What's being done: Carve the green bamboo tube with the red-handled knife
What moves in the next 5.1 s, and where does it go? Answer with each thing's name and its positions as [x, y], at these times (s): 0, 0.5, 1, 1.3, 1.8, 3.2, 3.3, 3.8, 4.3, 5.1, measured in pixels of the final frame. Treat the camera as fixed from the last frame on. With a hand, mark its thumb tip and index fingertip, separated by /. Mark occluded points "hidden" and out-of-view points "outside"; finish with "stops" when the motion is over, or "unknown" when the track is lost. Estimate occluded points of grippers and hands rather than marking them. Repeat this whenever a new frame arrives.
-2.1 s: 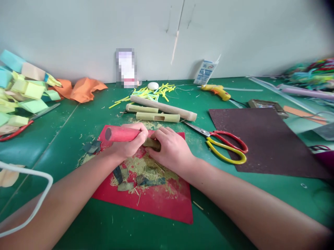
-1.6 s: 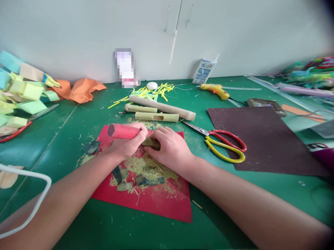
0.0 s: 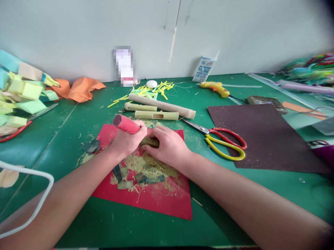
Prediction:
red-handled carving knife: [130, 127] [123, 122] [109, 125] [122, 132] [131, 140] [123, 135] [122, 135] [122, 136] [123, 125] [126, 137]
dark green bamboo tube: [149, 142] [147, 142] [144, 143] [147, 143] [156, 143] [151, 141] [151, 141] [150, 142] [148, 142] [151, 142]
left hand: [145, 128]/[141, 136] [143, 129]/[135, 137] [132, 118]/[137, 122] [148, 134]/[147, 135] [150, 142]/[153, 138] [142, 131]/[143, 135] [142, 131]/[142, 135] [141, 131]/[142, 136] [142, 127]/[142, 134] [145, 144]/[146, 139]
right hand: [147, 146]/[153, 143] [147, 146]/[153, 143] [155, 143]/[151, 138] [156, 144]/[152, 138] [154, 146]/[153, 141] [151, 145]/[151, 139] stops

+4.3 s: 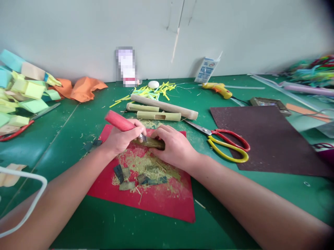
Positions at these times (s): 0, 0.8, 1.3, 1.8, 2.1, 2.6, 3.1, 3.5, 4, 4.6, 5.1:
red-handled carving knife: [125, 126] [128, 138] [126, 134] [127, 135] [124, 134] [126, 137] [127, 132] [126, 123] [128, 129] [133, 127] [127, 128]
left hand: [144, 128]/[144, 135] [147, 145]/[148, 140] [144, 142]/[146, 140] [143, 143]/[147, 143] [140, 142]/[143, 143] [147, 136]/[146, 136] [147, 133]/[145, 139] [145, 132]/[140, 140] [147, 132]/[144, 140] [153, 138]/[146, 143] [149, 130]/[142, 139]
right hand: [154, 149]/[154, 142] [154, 148]/[153, 141] [155, 148]/[154, 141] [155, 148]/[156, 142] [155, 148]/[156, 142] [153, 145]/[156, 141] [152, 145]/[154, 144] [151, 146]/[155, 145] [150, 146]/[154, 143] [150, 153]/[152, 150] [150, 154]/[150, 149]

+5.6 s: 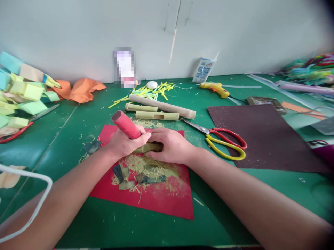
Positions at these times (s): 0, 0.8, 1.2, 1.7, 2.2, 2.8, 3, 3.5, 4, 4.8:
red-handled carving knife: [129, 128] [126, 129] [130, 130] [126, 130] [130, 132] [130, 135] [129, 133] [127, 130] [121, 135] [126, 133]

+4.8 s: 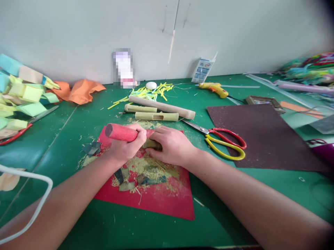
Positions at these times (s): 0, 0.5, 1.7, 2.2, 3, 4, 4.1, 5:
red-handled carving knife: [125, 134] [124, 136] [130, 133] [133, 133] [129, 127] stops

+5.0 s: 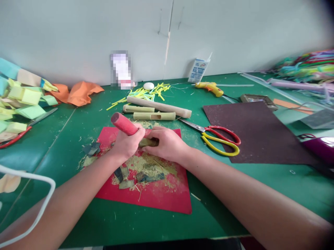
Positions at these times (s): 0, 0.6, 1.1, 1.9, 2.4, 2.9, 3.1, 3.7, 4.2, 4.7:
red-handled carving knife: [127, 126] [127, 127] [123, 123] [126, 126] [115, 127] [121, 119] [122, 117] [125, 121] stops
left hand: [143, 130]/[137, 138] [144, 129]/[140, 137] [141, 129]/[137, 137] [143, 130]/[141, 134] [136, 127]/[140, 129] [140, 123]/[137, 130] [138, 122]/[136, 130] [140, 126]/[137, 133] [141, 127]/[137, 136] [141, 129]/[135, 138]
right hand: [145, 148]/[153, 146] [146, 147]/[150, 143] [146, 146]/[152, 144] [146, 146]/[149, 142] [146, 145]/[152, 142] [146, 146]/[152, 143] [146, 146]/[151, 143] [146, 147]/[148, 142] stops

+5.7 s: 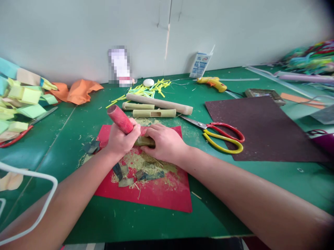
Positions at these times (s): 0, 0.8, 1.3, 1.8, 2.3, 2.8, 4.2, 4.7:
red-handled carving knife: [123, 122] [122, 119] [120, 118] [124, 119] [123, 121] [116, 120] [122, 115] [119, 121]

